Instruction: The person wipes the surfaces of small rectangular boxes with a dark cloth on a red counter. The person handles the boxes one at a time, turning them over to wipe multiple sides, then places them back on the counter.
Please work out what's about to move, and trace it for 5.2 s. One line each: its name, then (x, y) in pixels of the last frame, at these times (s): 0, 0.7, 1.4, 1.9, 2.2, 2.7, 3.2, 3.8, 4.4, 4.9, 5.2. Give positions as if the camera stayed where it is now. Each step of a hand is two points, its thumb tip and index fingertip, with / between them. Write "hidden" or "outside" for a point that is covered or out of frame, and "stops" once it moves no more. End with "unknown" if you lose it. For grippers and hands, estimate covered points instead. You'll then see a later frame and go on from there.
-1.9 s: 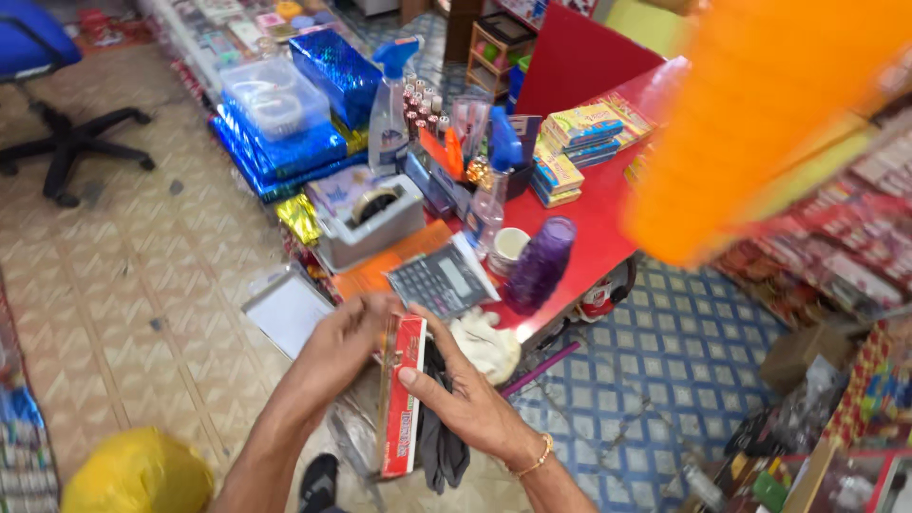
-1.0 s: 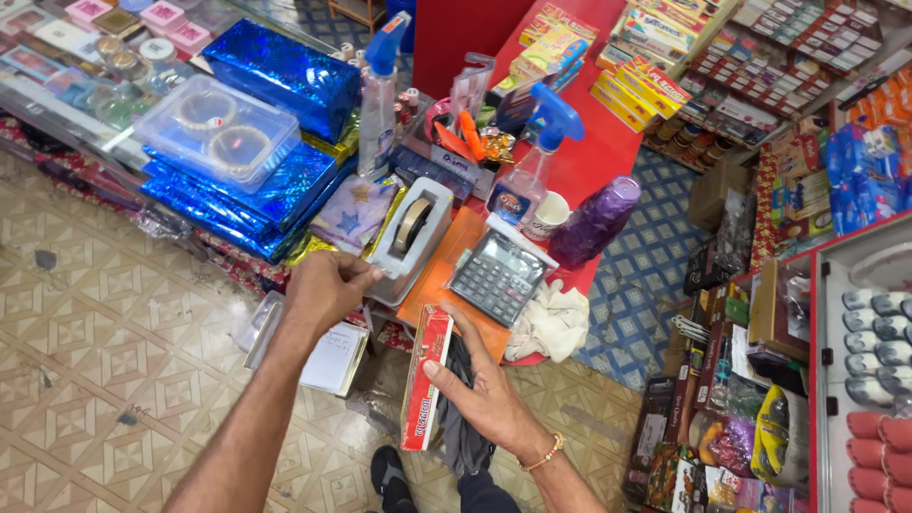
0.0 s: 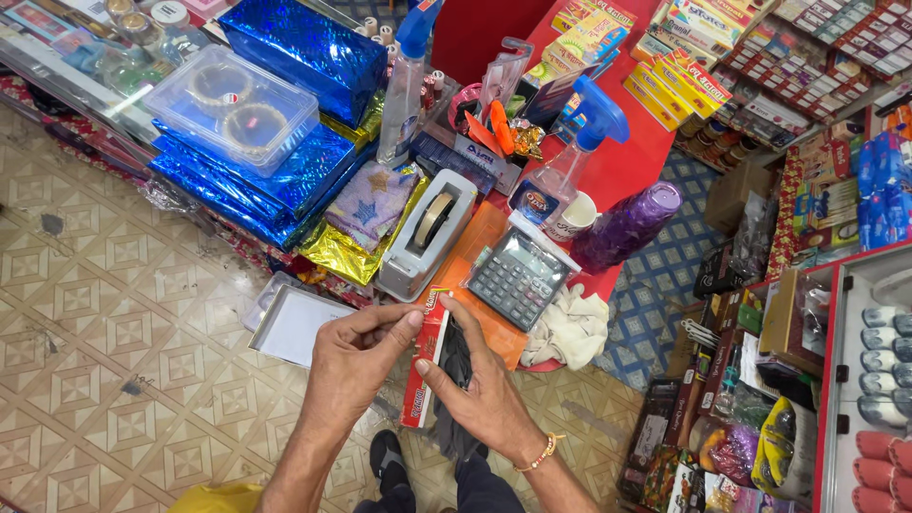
dark gray cloth: (450, 406) (454, 363) (462, 411) (460, 418) (457, 419) (465, 420) (466, 417) (454, 374) (445, 375) (448, 367) (466, 354)
red and yellow box: (425, 359) (429, 356) (433, 365) (430, 369) (427, 378) (432, 371) (433, 374) (426, 373) (417, 374) (421, 336) (434, 327)
left hand: (416, 321)/(418, 306) (419, 327)/(416, 311) (436, 341)/(415, 304) (398, 263)/(398, 248) (407, 247)/(395, 247) (389, 272)/(379, 272) (374, 325)/(365, 322) (417, 345)/(425, 332) (419, 342)/(418, 323) (421, 340)/(411, 307) (440, 375)/(421, 310)
right hand: (419, 366)/(445, 297) (420, 365)/(444, 295) (428, 367)/(450, 297) (424, 372)/(445, 303) (421, 381)/(440, 311) (427, 375)/(447, 304) (429, 375)/(452, 304) (418, 383)/(441, 307) (410, 384)/(430, 307) (412, 392)/(451, 302) (420, 378)/(470, 292)

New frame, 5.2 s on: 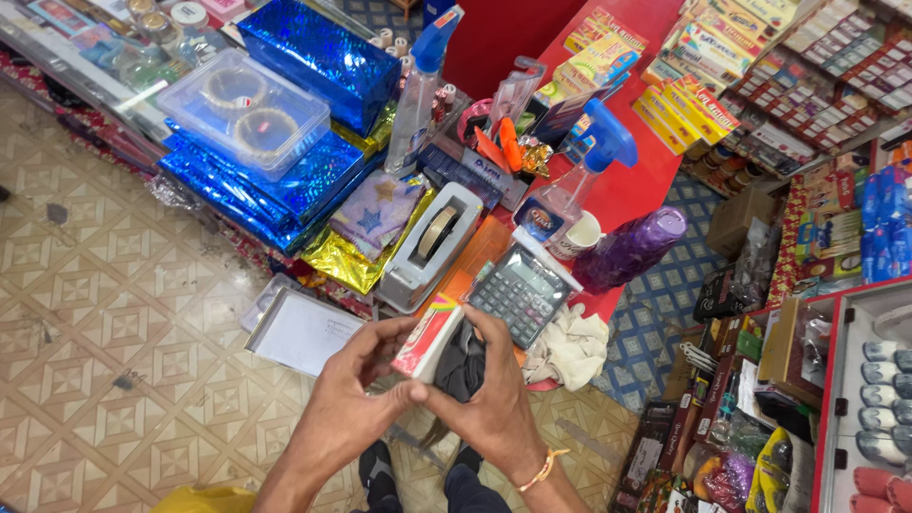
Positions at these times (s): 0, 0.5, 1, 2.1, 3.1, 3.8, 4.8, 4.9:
dark gray cloth: (460, 368) (482, 372) (622, 473) (686, 306) (612, 157) (615, 149) (646, 139) (643, 124)
red and yellow box: (429, 339) (451, 337) (603, 402) (622, 204) (615, 190) (597, 178) (615, 165) (617, 173)
left hand: (433, 388)/(416, 321) (444, 385)/(430, 315) (594, 345)/(583, 307) (625, 217)/(602, 211) (632, 216)/(587, 183) (620, 185)/(560, 187) (612, 198)/(608, 161) (636, 212)/(609, 160)
right hand: (413, 390)/(467, 305) (435, 387)/(491, 317) (623, 388)/(598, 342) (712, 289)/(695, 282) (624, 178)/(615, 147) (629, 161)/(615, 138) (658, 147)/(644, 117) (658, 137)/(643, 105)

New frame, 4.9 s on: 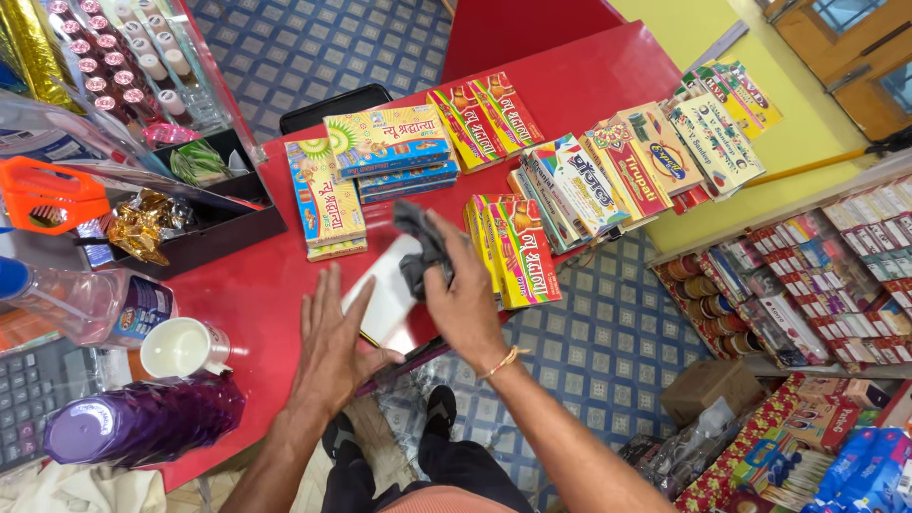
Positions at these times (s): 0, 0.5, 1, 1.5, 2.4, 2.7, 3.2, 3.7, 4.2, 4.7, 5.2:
dark gray cloth: (423, 245) (388, 251) (431, 242) (447, 269) (545, 247) (561, 247) (501, 170) (498, 170) (498, 169) (497, 172) (470, 262)
red and yellow box: (388, 292) (387, 297) (372, 279) (431, 306) (525, 236) (535, 230) (515, 234) stops
red and yellow box: (466, 125) (466, 125) (466, 125) (466, 125) (466, 125) (466, 125) (466, 125) (488, 136) (510, 134) (527, 81) (377, 297)
left hand: (397, 354)/(367, 272) (395, 338)/(327, 275) (353, 302)/(346, 284) (397, 298)/(450, 313) (523, 242)/(498, 221) (518, 224)/(478, 189) (474, 178)/(453, 83) (474, 159)/(456, 82) (505, 125)/(482, 91) (460, 109)/(443, 85) (357, 321)/(295, 310)
right hand: (439, 272)/(436, 219) (391, 301)/(372, 261) (455, 261)/(441, 226) (444, 267)/(444, 265) (545, 261)/(550, 242) (576, 265)/(571, 243) (502, 189)/(509, 159) (501, 193)/(507, 163) (497, 187)/(506, 162) (496, 187)/(505, 163) (466, 255)/(461, 244)

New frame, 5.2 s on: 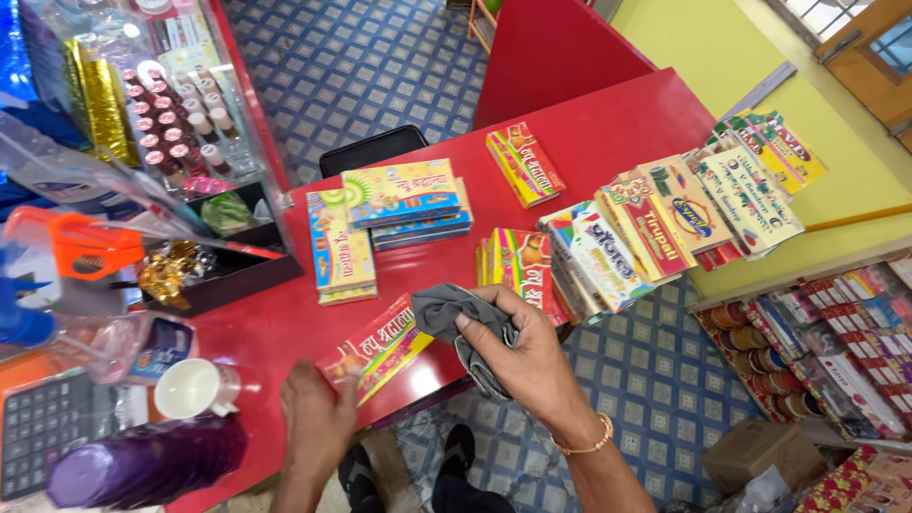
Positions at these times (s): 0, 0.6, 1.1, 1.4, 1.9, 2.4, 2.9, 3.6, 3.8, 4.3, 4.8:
dark gray cloth: (463, 325) (318, 367) (385, 315) (357, 328) (383, 323) (343, 354) (409, 321) (404, 321) (364, 316) (300, 352) (370, 334)
red and yellow box: (379, 349) (361, 351) (328, 377) (335, 369) (335, 373) (382, 361) (382, 382) (335, 368) (316, 376) (329, 361) (254, 405)
left hand: (361, 371)/(303, 357) (359, 419)/(299, 348) (360, 417)/(297, 348) (361, 416)/(300, 346) (363, 416)/(302, 346) (369, 423)/(315, 348) (356, 390)/(303, 360) (340, 397)/(325, 364) (336, 395)/(320, 363) (331, 396)/(322, 367) (322, 394)/(309, 360)
right hand: (459, 318)/(456, 306) (343, 402)/(334, 358) (367, 359)/(372, 331) (361, 373)/(357, 332) (366, 370)/(373, 331) (371, 391)/(360, 354) (418, 353)/(413, 321) (418, 354)/(412, 314) (387, 379)/(356, 322) (365, 392)/(319, 345) (390, 352)/(383, 313)

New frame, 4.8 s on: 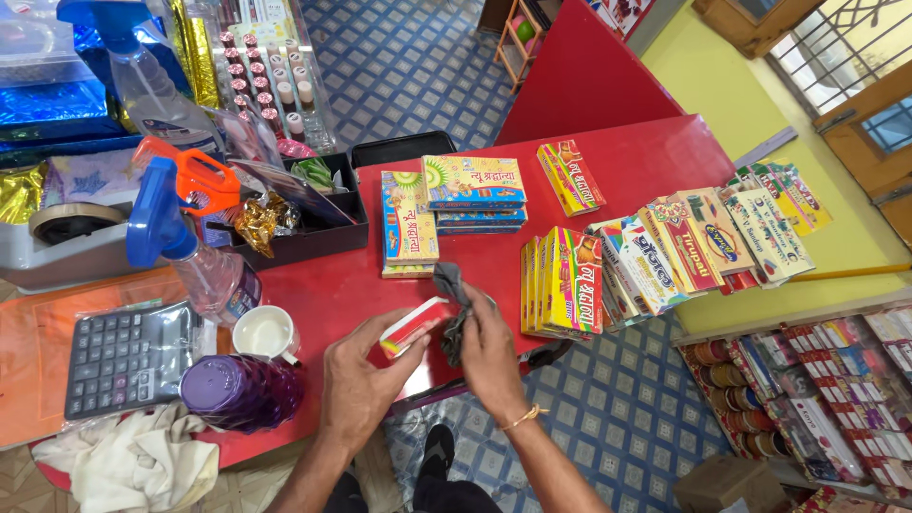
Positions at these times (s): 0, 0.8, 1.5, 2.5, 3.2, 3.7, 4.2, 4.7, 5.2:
dark gray cloth: (452, 299) (419, 297) (466, 259) (457, 279) (414, 292) (398, 301) (413, 312) (496, 273) (395, 322)
red and yellow box: (415, 326) (407, 331) (421, 319) (416, 324) (420, 323) (429, 319) (440, 319) (419, 316) (419, 301)
left hand: (420, 343)/(408, 311) (417, 346)/(413, 319) (411, 349)/(395, 320) (410, 374)/(364, 306) (407, 375)/(358, 300) (407, 379)/(358, 297) (422, 375)/(391, 315) (418, 342)/(382, 305) (387, 359)/(387, 337)
right hand: (469, 317)/(464, 282) (452, 351)/(422, 292) (486, 301)/(480, 251) (462, 314)/(462, 275) (426, 336)/(416, 294) (408, 350)/(396, 312) (444, 343)/(428, 304) (506, 311)/(505, 269) (422, 359)/(397, 324)

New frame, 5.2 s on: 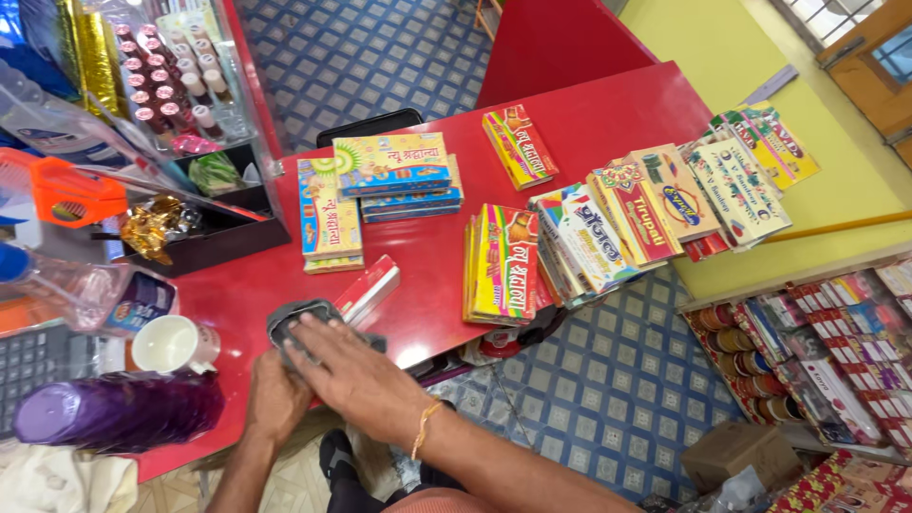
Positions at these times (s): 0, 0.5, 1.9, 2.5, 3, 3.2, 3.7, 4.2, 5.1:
dark gray cloth: (299, 326) (370, 295) (382, 283) (365, 312) (507, 317) (555, 318) (582, 257) (498, 234) (502, 239)
red and yellow box: (356, 299) (332, 319) (322, 327) (337, 348) (412, 294) (465, 266) (518, 250) (528, 204) (528, 204)
red and yellow box: (519, 147) (519, 147) (519, 147) (519, 147) (519, 147) (519, 147) (519, 147) (521, 155) (535, 118)
left hand: (321, 361)/(323, 339) (329, 366)/(314, 309) (337, 363)/(290, 316) (352, 352)/(347, 307) (377, 275)/(416, 288) (444, 250)/(456, 248) (498, 225)/(478, 196) (537, 150)/(488, 134) (535, 120)/(548, 134)
right hand: (335, 362)/(298, 329) (391, 322)/(387, 274) (395, 314)/(392, 273) (379, 311)/(357, 277) (531, 258)/(519, 275) (562, 260)/(555, 259) (581, 214)/(585, 221) (497, 249)/(500, 213) (502, 235)/(504, 210)

